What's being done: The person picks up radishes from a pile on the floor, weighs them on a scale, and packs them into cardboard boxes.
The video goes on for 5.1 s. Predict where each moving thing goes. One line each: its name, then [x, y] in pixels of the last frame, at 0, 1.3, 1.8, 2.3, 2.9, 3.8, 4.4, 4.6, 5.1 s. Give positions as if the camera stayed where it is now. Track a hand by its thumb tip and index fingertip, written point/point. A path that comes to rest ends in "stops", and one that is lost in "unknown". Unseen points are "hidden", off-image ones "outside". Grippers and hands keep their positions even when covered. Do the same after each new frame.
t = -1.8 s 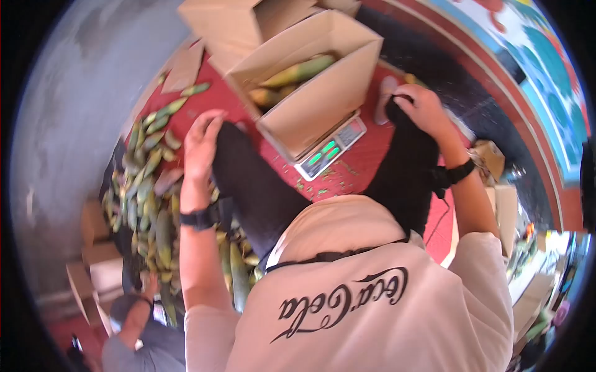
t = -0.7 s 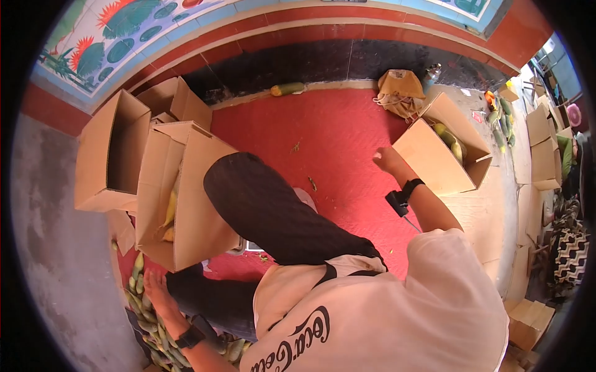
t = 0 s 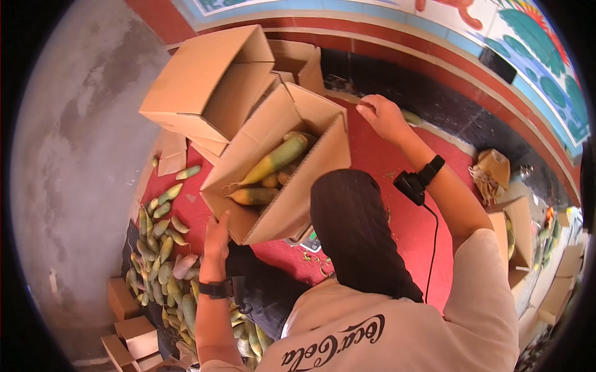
cardboard box of radishes: [275, 163] [404, 141] [456, 189] [464, 195] [477, 196] [461, 192] [469, 213] [476, 238] [477, 256]
left hand: [225, 212]/[227, 208] [307, 118]/[301, 124] [368, 119]/[359, 131] [232, 192]/[234, 199] [236, 233]/[233, 230] [228, 242]/[225, 243] [231, 239]/[228, 239] [233, 237]/[230, 238] [226, 245]/[223, 245]
right hand: [360, 109]/[364, 105] [463, 151]/[463, 154] [491, 235]/[490, 241] [494, 245]/[496, 252] [449, 199]/[455, 197] [415, 170]/[418, 165] [436, 189]/[438, 184] [452, 211]/[455, 207] [457, 239]/[461, 232]

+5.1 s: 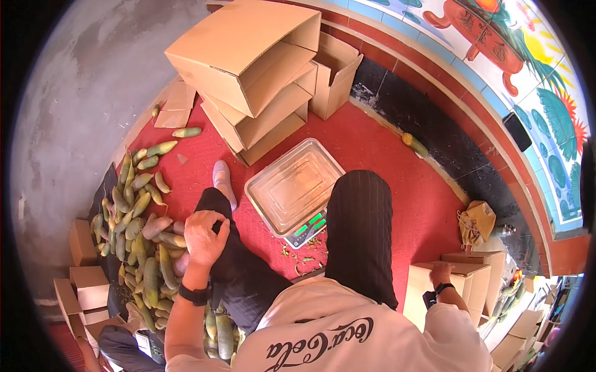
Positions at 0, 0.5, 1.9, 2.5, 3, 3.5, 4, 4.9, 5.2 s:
cardboard box of radishes: [447, 293] [445, 310] [441, 284] stops
open cardboard box: [244, 54] [244, 54] [244, 54] [238, 48] [263, 43] [284, 119] [297, 152] [291, 155] [291, 159]
left hand: [225, 221]/[221, 221] [227, 221]/[225, 219] [228, 223]/[222, 224] [222, 222]/[215, 221] [219, 225]/[212, 226] [209, 231]/[197, 217] [210, 232]/[199, 213] [221, 225]/[215, 202] [222, 221]/[214, 199]
right hand: [433, 273]/[438, 267] [432, 291]/[434, 288] [312, 109]/[315, 100] [246, 51]/[249, 53] [334, 38]/[328, 28] [389, 172]/[380, 160] [374, 192]/[371, 183] [365, 163]/[361, 153] [373, 173]/[363, 148]

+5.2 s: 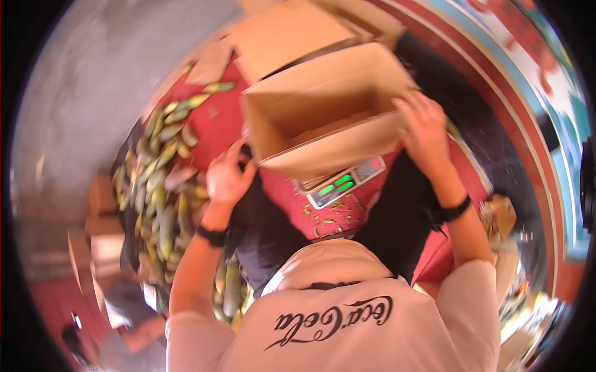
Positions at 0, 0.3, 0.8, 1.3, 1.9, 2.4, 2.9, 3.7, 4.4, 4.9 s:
large dark green radish: hidden hidden [222, 284] [222, 284] [223, 277] [212, 286] [208, 273] [343, 88] [362, 109] hidden
left hand: [250, 163]/[244, 140] [207, 161]/[205, 149] [132, 213]/[137, 208] [228, 290]/[223, 289] [243, 302]/[226, 295] [224, 287]/[227, 285] [226, 296]/[228, 253] [278, 194]/[257, 151] [289, 194]/[276, 156] [288, 192]/[274, 154]
right hand: [409, 130]/[401, 101] [416, 131]/[417, 110] [409, 129]/[408, 111] [407, 130]/[404, 113] [406, 131]/[403, 114] [403, 129]/[399, 112] [311, 213]/[266, 190] [383, 84]/[370, 54] [371, 101]/[360, 97] [374, 87]/[371, 84]

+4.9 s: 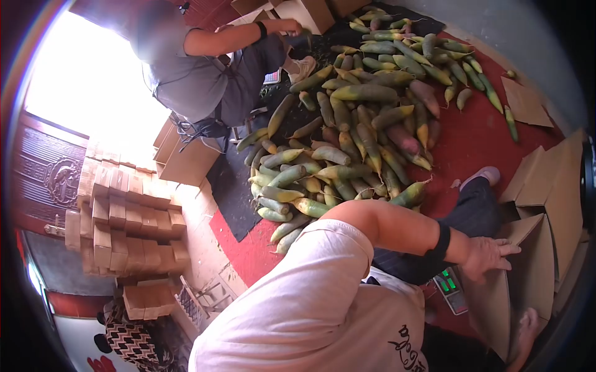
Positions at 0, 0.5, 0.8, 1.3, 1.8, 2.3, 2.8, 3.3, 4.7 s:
green radish with yellow end: [345, 171] [345, 171] [345, 171] [345, 171] [360, 185] [357, 185] [408, 176] [546, 262] hidden
left hand: [479, 284]/[509, 267] [444, 177]/[450, 162] [363, 158]/[363, 158] [333, 178]/[325, 163] [341, 200]/[334, 185] [341, 204]/[332, 195] [395, 179]/[379, 194] [545, 260]/[520, 252] [402, 211]/[393, 199]
right hand: [527, 317]/[528, 312] [518, 362]/[524, 356] outside/[504, 370] [490, 359]/[494, 357] [489, 359]/[493, 357] [488, 361]/[492, 359] stops

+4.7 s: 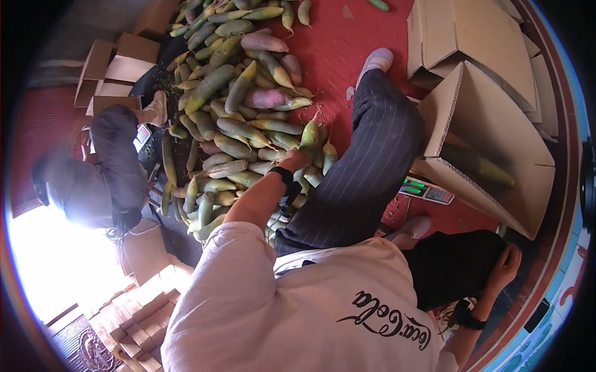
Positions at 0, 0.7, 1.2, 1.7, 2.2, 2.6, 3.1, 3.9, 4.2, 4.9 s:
plump green radish: [310, 139] [290, 112] [440, 288] [523, 238] [500, 185] [495, 181] [490, 180] [490, 180] [490, 180] hidden
left hand: [312, 161]/[298, 156] [283, 126]/[285, 122] [415, 309]/[429, 259] [369, 142]/[379, 139] [243, 185]/[244, 185] [261, 199]/[255, 192] [265, 177]/[263, 170] [267, 180]/[266, 178] [266, 189]/[265, 187] [219, 139]/[347, 136]
right hand: [510, 249]/[511, 246] [508, 247]/[510, 243] [468, 309]/[512, 285] [520, 257]/[531, 243] [514, 181]/[524, 183] [527, 171]/[528, 167] unknown

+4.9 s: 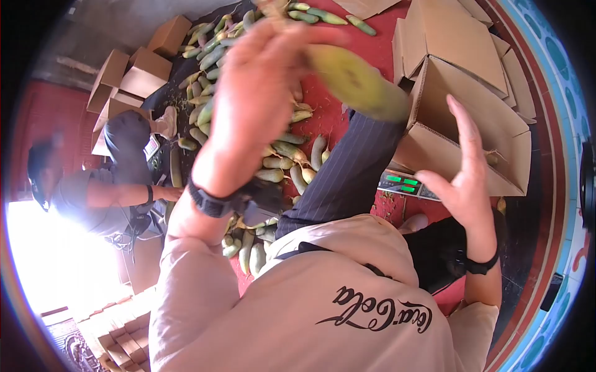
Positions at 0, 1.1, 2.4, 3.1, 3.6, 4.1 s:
yellow-green radish: [359, 82] [472, 145] hidden hidden hidden hidden
light green radish with long root: hidden [282, 214] [292, 98] [444, 126] [471, 133] [464, 138]
left hand: [299, 24]/[334, 32] [271, 221]/[270, 209] [203, 112]/[219, 98] [363, 105]/[362, 81] [271, 218]/[269, 213] [257, 199]/[256, 188]
right hand: [426, 169]/[453, 106] [495, 142]/[494, 129] [455, 181]/[471, 143] [482, 185]/[481, 169] [508, 125]/[509, 126] [523, 156]/[525, 152]

